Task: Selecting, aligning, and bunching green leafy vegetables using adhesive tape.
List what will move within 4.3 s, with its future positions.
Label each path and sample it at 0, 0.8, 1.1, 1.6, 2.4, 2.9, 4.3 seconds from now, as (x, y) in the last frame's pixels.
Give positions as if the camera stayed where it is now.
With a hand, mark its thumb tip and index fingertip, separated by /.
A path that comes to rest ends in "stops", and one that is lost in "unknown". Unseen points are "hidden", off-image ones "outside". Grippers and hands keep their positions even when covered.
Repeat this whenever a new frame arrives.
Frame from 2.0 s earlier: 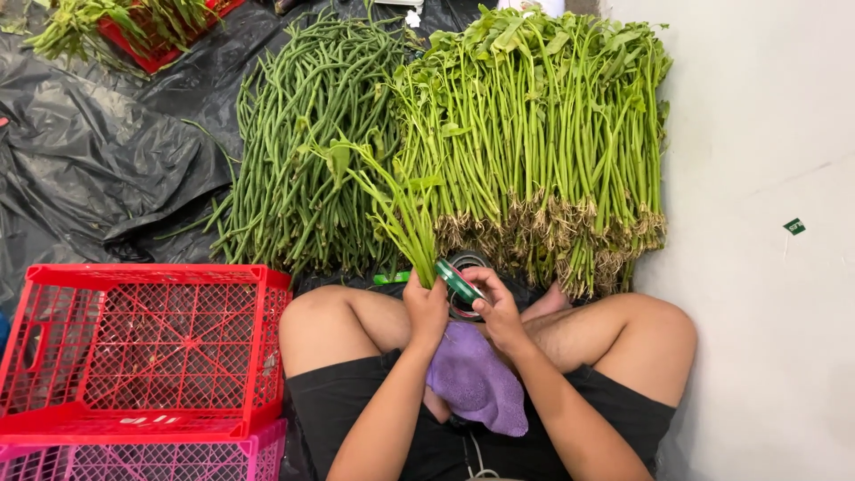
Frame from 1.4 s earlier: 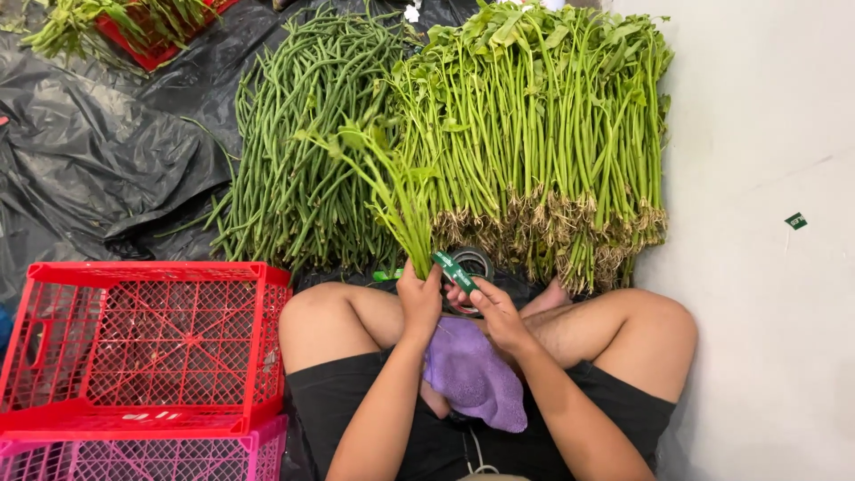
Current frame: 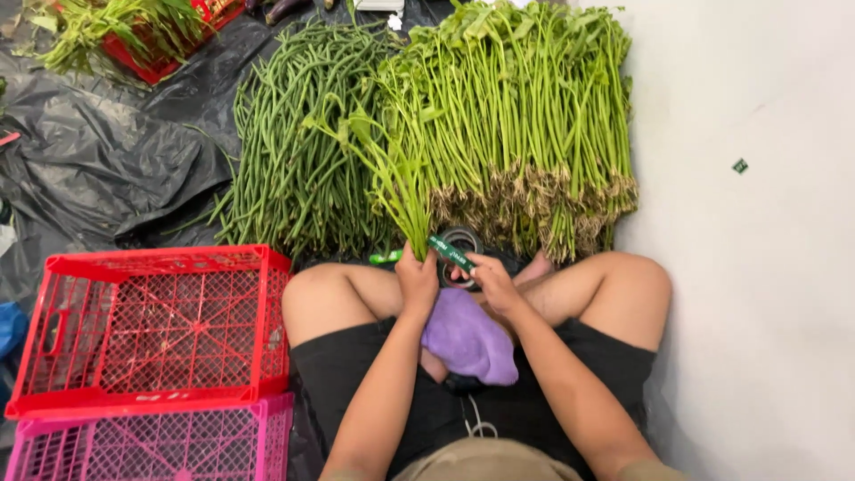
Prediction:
right hand: (469, 273)/(463, 279) (473, 274)/(466, 279) (476, 278)/(468, 283) (471, 280)/(463, 283) (468, 272)/(457, 267) (470, 270)/(466, 257) (488, 262)/(489, 249)

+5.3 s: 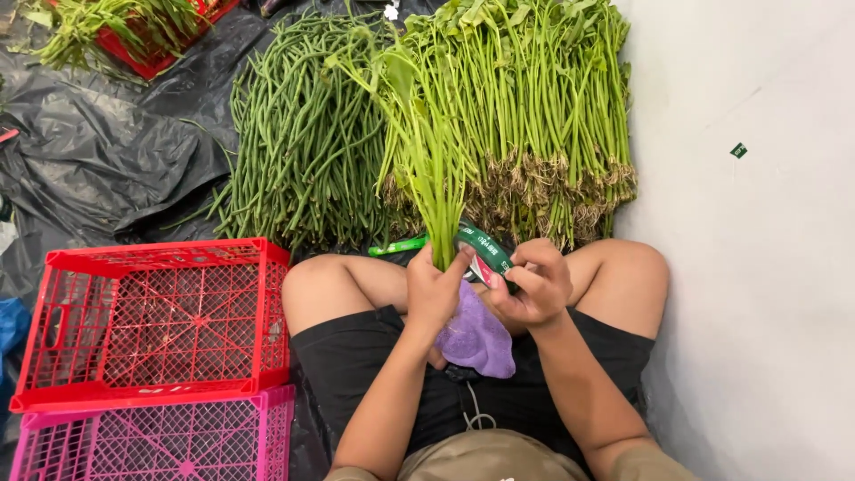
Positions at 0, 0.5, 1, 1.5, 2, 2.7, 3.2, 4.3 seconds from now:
green printed tape roll: (484, 257) (487, 259) (486, 255) (488, 254) (489, 256) (486, 257) (471, 270) (488, 275)
left hand: (475, 248)/(466, 258) (479, 251)/(468, 263) (475, 252)/(469, 255) (472, 249)/(466, 254) (472, 250)/(464, 252) (469, 252)/(464, 255) (460, 258)/(454, 260) (474, 266)/(469, 274)

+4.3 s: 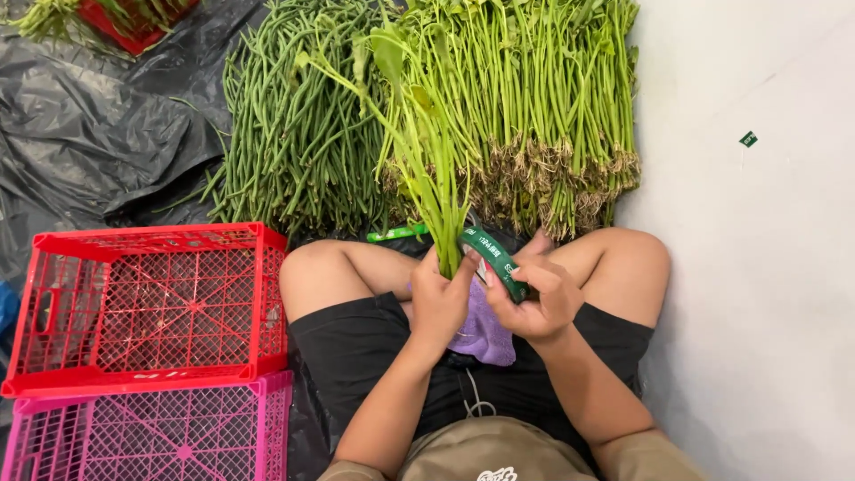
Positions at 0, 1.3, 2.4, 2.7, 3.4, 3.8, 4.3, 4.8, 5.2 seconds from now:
right hand: (486, 268)/(514, 271) (495, 269)/(514, 272) (497, 273)/(522, 266) (499, 277)/(525, 267) (493, 278)/(518, 259) (506, 290)/(530, 273) (521, 278)/(510, 265) (521, 281)/(530, 267) (512, 293)/(536, 283)

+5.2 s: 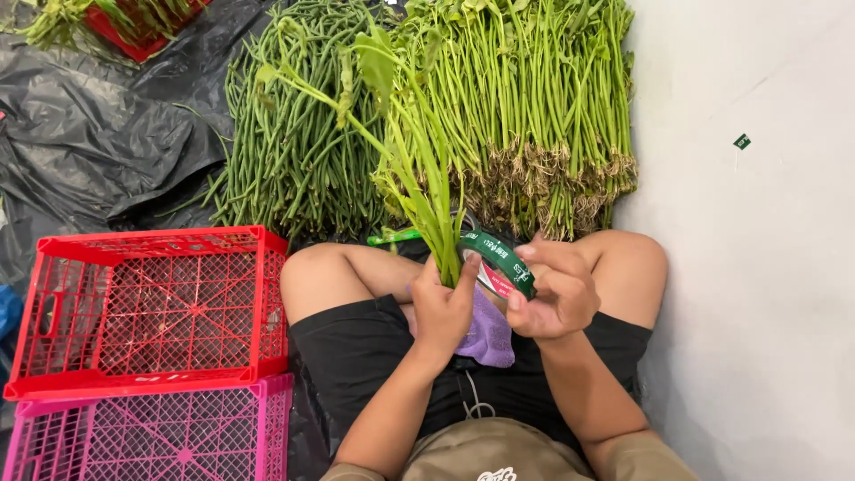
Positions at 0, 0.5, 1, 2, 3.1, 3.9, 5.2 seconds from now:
bunch of water spinach: (421, 183) (418, 181) (421, 179) (411, 180) (405, 181) (423, 171) (435, 173)
green printed tape roll: (496, 266) (493, 267) (480, 269) (478, 260) (477, 258) (489, 258) (498, 261)
left hand: (478, 255)/(470, 271) (472, 256)/(466, 263) (463, 256)/(459, 260) (459, 253)/(455, 260) (455, 250)/(452, 255) (468, 250)/(461, 249) (476, 250)/(474, 248)
right hand: (509, 291)/(533, 281) (503, 279)/(534, 287) (513, 282)/(511, 279) (512, 271)/(507, 255) (520, 263)/(506, 238) (529, 260)/(516, 248) (493, 281)/(523, 258)

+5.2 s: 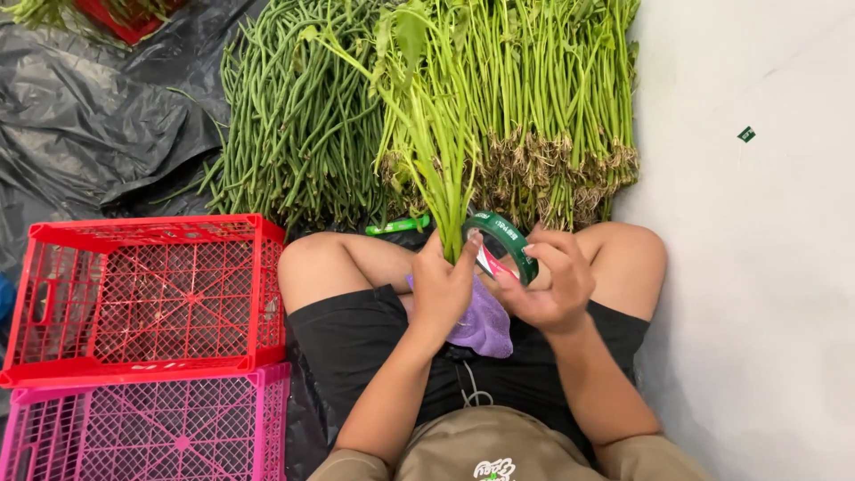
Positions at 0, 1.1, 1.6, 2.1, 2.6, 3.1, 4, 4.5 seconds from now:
bunch of water spinach: (436, 160) (438, 164) (435, 164) (432, 164) (419, 164) stops
green printed tape roll: (498, 250) (490, 258) (489, 257) (488, 256) (483, 247) (481, 246) (485, 242) (479, 235)
left hand: (477, 239)/(474, 237) (476, 246)/(472, 249) (474, 244)/(471, 250) (472, 242)/(468, 251) (463, 238)/(460, 240) (463, 240)/(458, 236) (465, 233)/(460, 229) (460, 231)/(456, 235)
right hand: (494, 271)/(525, 247) (523, 272)/(515, 270) (520, 267)/(512, 264) (520, 269)/(511, 259) (519, 250)/(510, 246) (515, 264)/(505, 245) (519, 253)/(514, 243) (517, 253)/(551, 208)

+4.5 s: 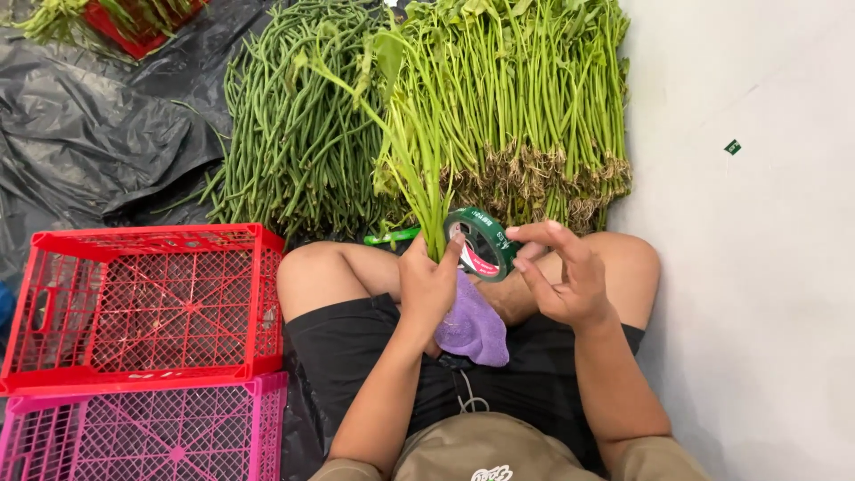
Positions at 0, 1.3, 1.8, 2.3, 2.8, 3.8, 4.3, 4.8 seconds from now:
bunch of water spinach: (418, 171) (419, 168) (435, 179) (450, 172) (552, 197) (529, 179) (538, 196) (539, 192)
green printed tape roll: (478, 244) (471, 237) (491, 238) (494, 293) (494, 285) (476, 267) (477, 279) (471, 279)
left hand: (460, 240)/(455, 244) (456, 230)/(445, 250) (460, 234)/(446, 245) (474, 254)/(459, 250) (491, 272)/(484, 248) (449, 232)/(446, 231) (456, 237)/(454, 235) (453, 237)/(456, 234)
right hand: (516, 262)/(548, 218) (504, 261)/(511, 248) (539, 250)/(549, 258) (504, 259)/(495, 246) (497, 260)/(478, 232) (479, 252)/(492, 222) (484, 252)/(479, 238) (487, 254)/(482, 250)

